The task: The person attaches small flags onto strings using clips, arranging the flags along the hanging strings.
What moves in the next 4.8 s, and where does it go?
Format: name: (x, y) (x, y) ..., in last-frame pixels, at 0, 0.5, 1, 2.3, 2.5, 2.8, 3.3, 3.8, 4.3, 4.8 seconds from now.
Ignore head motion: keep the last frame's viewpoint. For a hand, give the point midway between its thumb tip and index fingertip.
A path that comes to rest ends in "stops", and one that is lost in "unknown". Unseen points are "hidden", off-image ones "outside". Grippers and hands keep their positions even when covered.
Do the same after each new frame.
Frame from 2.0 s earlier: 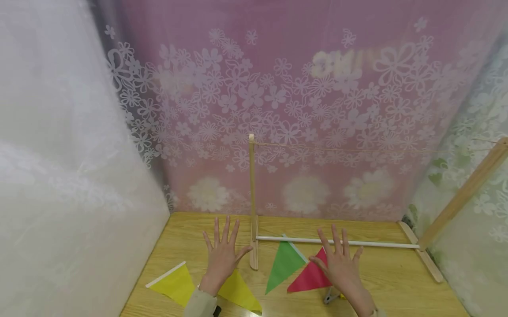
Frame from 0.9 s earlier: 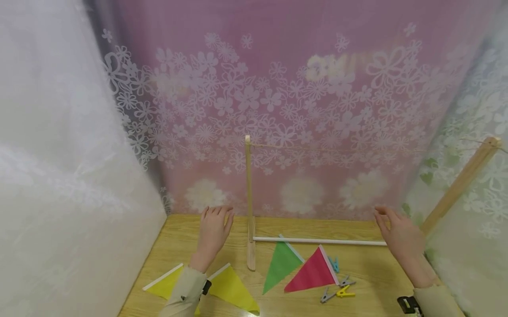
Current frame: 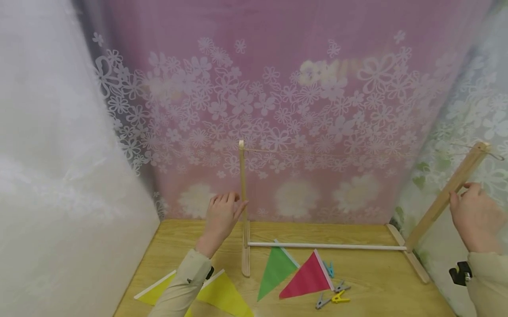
wooden rack with string and white crossbar: (326, 247) (326, 245) (327, 245) (313, 246) (312, 247) (311, 246) (310, 245) (305, 245) (299, 244) (293, 244)
left hand: (249, 201) (250, 199) (249, 196) (233, 196) (231, 196) (230, 196) (229, 199) (224, 200) (216, 199) (208, 200)
right hand: (468, 190) (465, 190) (464, 190) (443, 191) (441, 191) (438, 193) (433, 196) (423, 197) (414, 197) (406, 198)

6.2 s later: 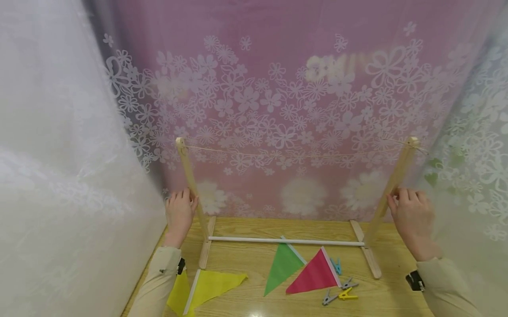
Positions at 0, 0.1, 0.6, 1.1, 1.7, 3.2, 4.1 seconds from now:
left hand: (201, 198) (200, 198) (200, 198) (200, 198) (194, 216) (168, 279) (181, 270)
right hand: (397, 196) (397, 196) (396, 196) (397, 196) (379, 206) (336, 255) (336, 261)

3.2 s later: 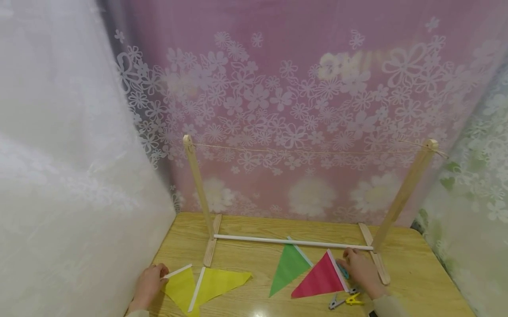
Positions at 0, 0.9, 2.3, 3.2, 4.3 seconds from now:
yellow triangular flag: (180, 285) (186, 285) (220, 239) (226, 214) (221, 199)
blue clothespin: (344, 270) (343, 267) (326, 239) (311, 216) (282, 179)
left hand: (174, 276) (187, 268) (213, 226) (209, 202) (203, 184)
right hand: (344, 259) (344, 265) (327, 237) (313, 208) (286, 169)

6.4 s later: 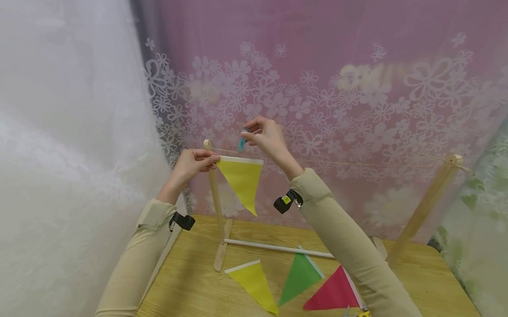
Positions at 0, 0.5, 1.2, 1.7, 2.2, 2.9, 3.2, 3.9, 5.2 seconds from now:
blue clothespin: (243, 141) (239, 148) stops
left hand: (226, 156) (226, 155) (226, 152) (226, 151) (226, 152) (227, 153) (227, 153) (227, 156) (227, 171)
right hand: (248, 132) (245, 138) (244, 140) (244, 140) (243, 142) (243, 143) (242, 143) (242, 143) (273, 142)

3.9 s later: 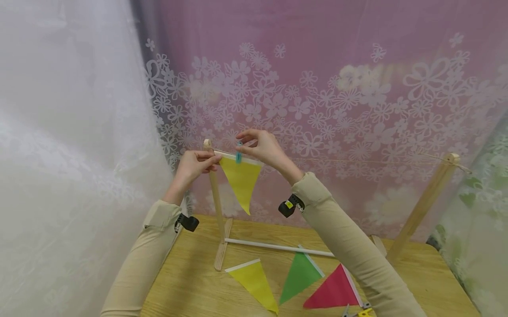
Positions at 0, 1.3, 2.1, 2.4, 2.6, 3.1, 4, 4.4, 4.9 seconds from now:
left hand: (226, 156) (226, 171) (246, 208) (251, 225) (252, 233) (248, 251) (237, 268) stops
right hand: (241, 144) (272, 143) (316, 185) (325, 205) (334, 215) (353, 244) (348, 301) (349, 316) (356, 313)

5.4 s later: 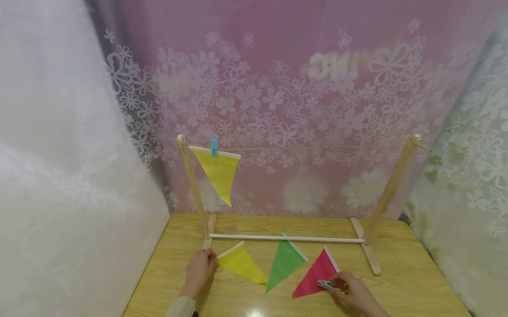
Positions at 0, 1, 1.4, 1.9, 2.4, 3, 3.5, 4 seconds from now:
yellow triangular flag: (241, 262) (244, 262) (245, 261) (246, 258) (245, 253) (244, 250) (246, 245) (248, 242)
gray clothespin: (326, 284) (326, 277) (326, 275) (324, 270) (329, 266) (331, 261) (328, 256) (323, 246)
left hand: (223, 259) (228, 249) (228, 247) (228, 245) (228, 242) (228, 236) (231, 230) (233, 225)
right hand: (333, 287) (332, 272) (331, 267) (332, 263) (336, 257) (339, 251) (337, 245) (331, 237)

